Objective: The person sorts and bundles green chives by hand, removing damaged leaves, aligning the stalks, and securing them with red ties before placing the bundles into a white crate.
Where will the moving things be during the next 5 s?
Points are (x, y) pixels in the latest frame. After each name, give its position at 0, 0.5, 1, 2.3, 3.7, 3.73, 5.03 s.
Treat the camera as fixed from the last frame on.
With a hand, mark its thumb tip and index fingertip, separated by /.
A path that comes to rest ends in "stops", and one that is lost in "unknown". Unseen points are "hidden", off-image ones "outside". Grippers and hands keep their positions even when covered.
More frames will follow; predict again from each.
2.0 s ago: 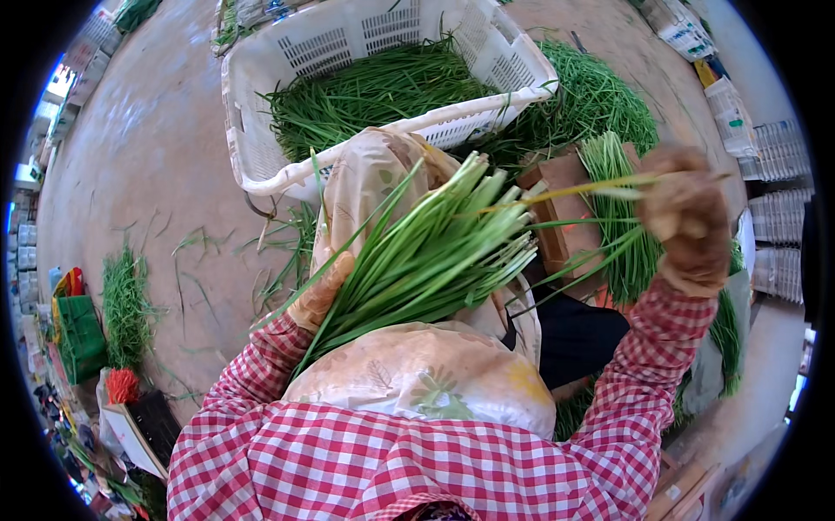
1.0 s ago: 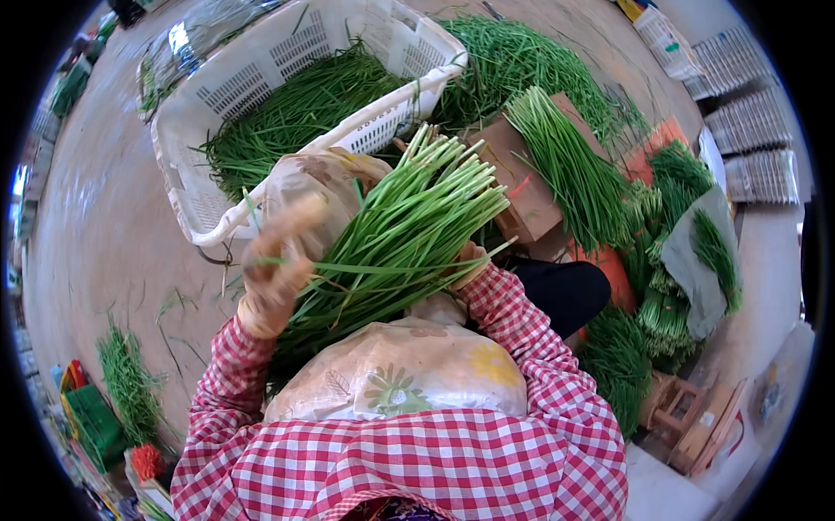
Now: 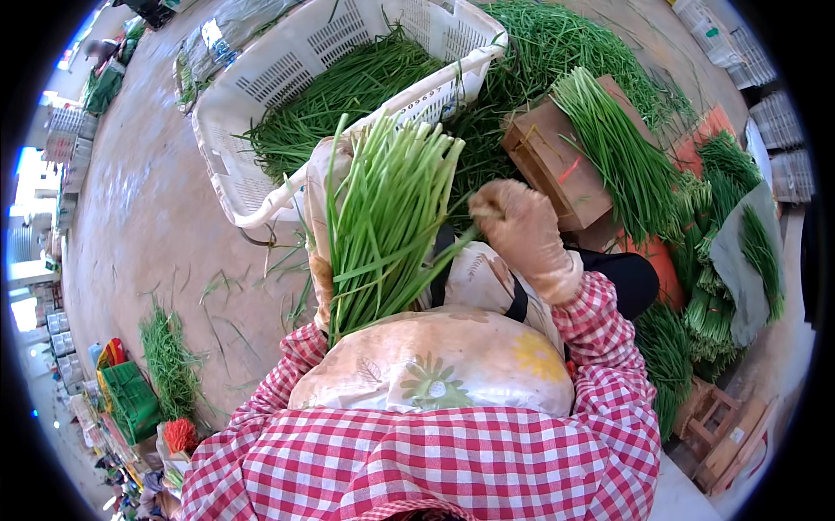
bunch of green chives: (388, 221) (367, 218) hidden hidden (359, 226) (359, 226) (380, 217)
right hand: (469, 211)/(472, 198) (428, 217)/(446, 201) (470, 193)/(464, 184) (477, 167)/(470, 160) (385, 210)/(372, 158) (389, 207)/(378, 159) (443, 199)/(438, 185)

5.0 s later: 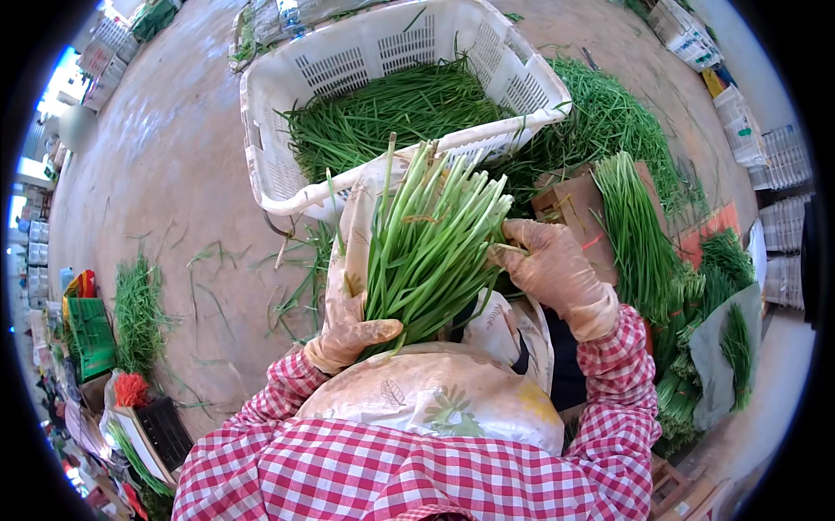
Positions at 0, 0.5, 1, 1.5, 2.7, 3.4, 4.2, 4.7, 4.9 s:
bunch of green chives: (424, 247) (428, 251) (424, 256) (442, 264) (473, 272) (478, 291) (448, 273) (448, 277) (436, 267)
left hand: (394, 324)/(387, 256) (403, 317)/(408, 279) (407, 315)/(404, 274) (383, 298)/(391, 281) (406, 300)/(421, 299) (417, 317)/(429, 295) (372, 289)/(397, 285) (346, 318)/(399, 289) (321, 304)/(381, 282)
right hand: (492, 250)/(488, 234) (579, 167)/(577, 147) (445, 237)/(463, 204) (561, 146)/(558, 145) (364, 366)/(363, 356) (498, 206)/(505, 166) (500, 235)/(506, 221) (693, 146)/(670, 140) (598, 131)/(600, 113)

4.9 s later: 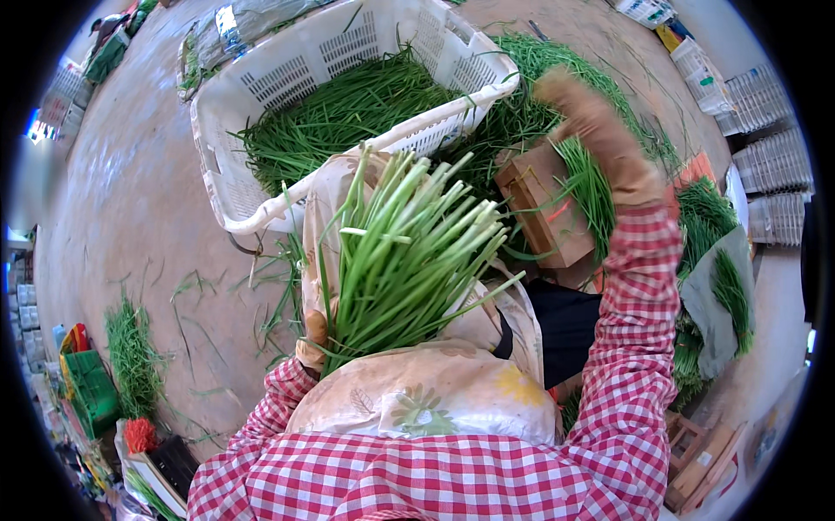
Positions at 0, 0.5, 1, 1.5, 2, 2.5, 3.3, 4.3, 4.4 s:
bunch of green chives: (402, 260) (393, 262) (384, 264) (374, 265) (377, 261) (372, 260) (325, 256) (358, 234) (367, 228)
right hand: (538, 97)/(540, 79) (533, 126)/(518, 131) (431, 252)/(441, 205) (432, 206)/(430, 193) (509, 164)/(507, 139) (468, 232)/(466, 215) (456, 244)/(453, 276) (546, 169)/(496, 159) (513, 179)/(453, 173)

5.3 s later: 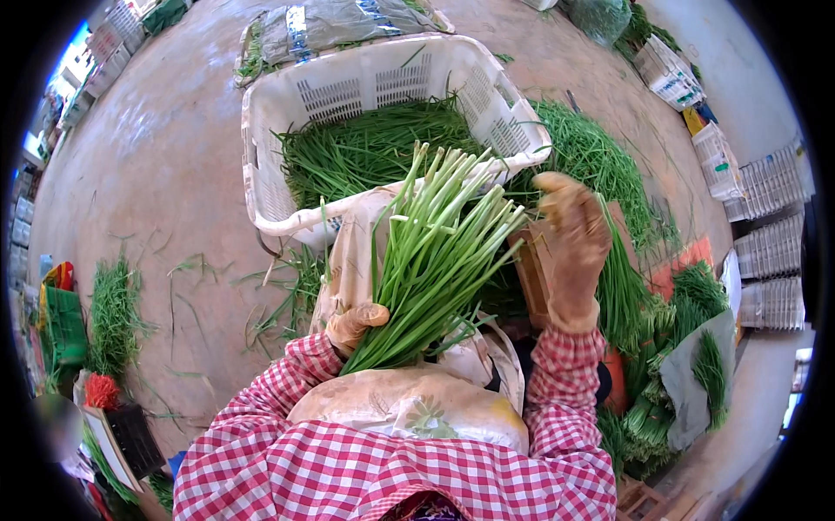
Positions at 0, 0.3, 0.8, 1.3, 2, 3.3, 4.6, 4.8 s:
bunch of green chives: (428, 263) (439, 277) (433, 266) (545, 243) (580, 310) (597, 354) (579, 335) (589, 333)
left hand: (385, 314)/(420, 282) (397, 330)/(432, 280) (398, 315)/(422, 272) (515, 311)/(505, 223) (535, 256)/(530, 215) (423, 239)/(432, 207) (410, 182)/(436, 200) (451, 301)/(473, 267)
right hand: (557, 200)/(543, 184) (469, 257)/(478, 236) (556, 222)/(545, 216) (515, 264)/(502, 234) (567, 350)/(552, 320) (587, 402)/(573, 362) (573, 362)/(556, 321) (582, 358)/(562, 324)

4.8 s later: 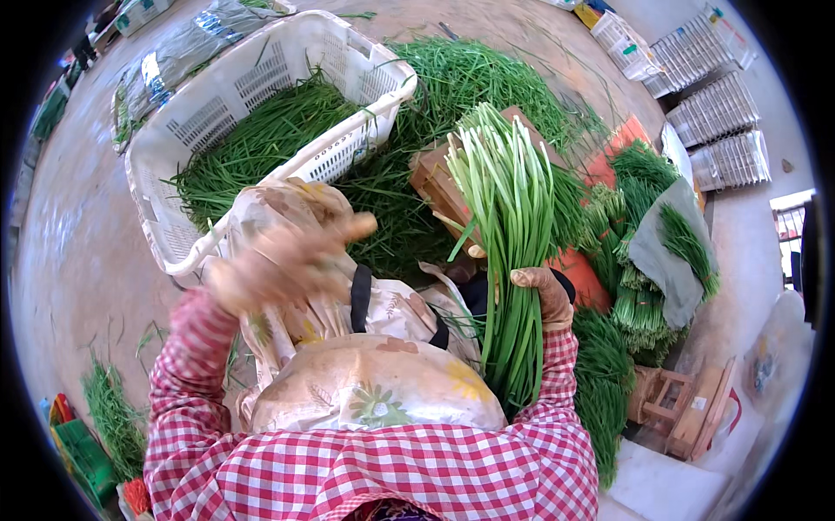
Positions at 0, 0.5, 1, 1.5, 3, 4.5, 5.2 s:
bunch of green chives: (513, 247) (481, 241) (475, 233) (366, 223) (392, 269) (215, 159) (179, 234)
left hand: (332, 273)/(349, 228) (336, 229)/(350, 242) (379, 281)/(378, 262) (332, 195)/(351, 167) (348, 168)/(372, 142) unknown
right hand: (514, 278)/(481, 249) (480, 278)/(460, 244) (476, 274)/(461, 233) (379, 277)/(416, 210) (284, 138)/(249, 121) (272, 345)/(257, 247) (290, 257)/(276, 204)

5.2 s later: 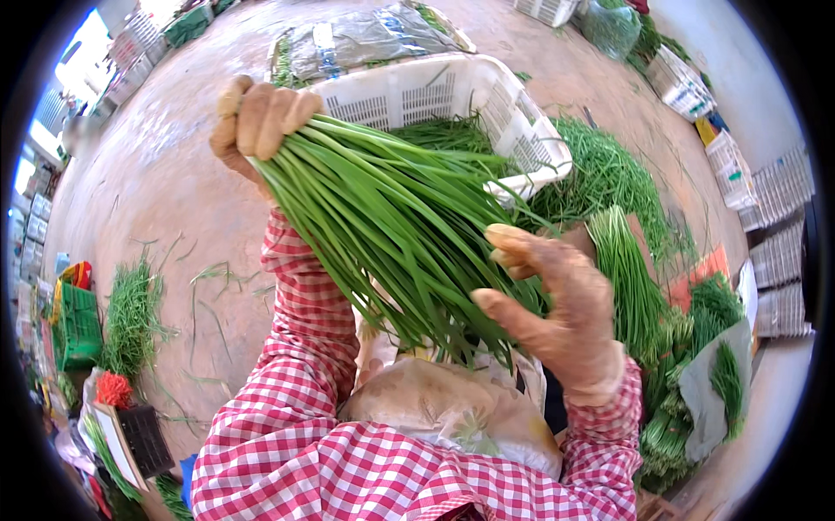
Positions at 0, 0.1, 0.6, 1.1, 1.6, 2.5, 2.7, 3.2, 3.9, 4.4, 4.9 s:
bunch of green chives: (391, 215) (385, 216) (454, 261) (401, 209) (387, 70) (410, 208) (410, 215) (409, 239) (431, 254) (447, 258) (398, 228)
left hand: (225, 123)/(224, 123) (235, 123)/(237, 118) (430, 175)/(455, 155) (227, 111)/(229, 110) outside (235, 138)/(234, 153) (238, 138)/(237, 142) (313, 155)/(333, 148) (370, 161)/(386, 163) (457, 186)/(468, 173) (255, 139)/(271, 120)
right hand: (496, 286)/(508, 240) (489, 267)/(494, 236) (650, 104)/(537, 45) (586, 243)/(601, 215) (553, 268)/(544, 266) (478, 285)/(491, 264) (480, 294)/(488, 274) (604, 324)/(580, 294) (681, 186)/(655, 165) (715, 138)/(684, 140) (759, 190)/(752, 184)

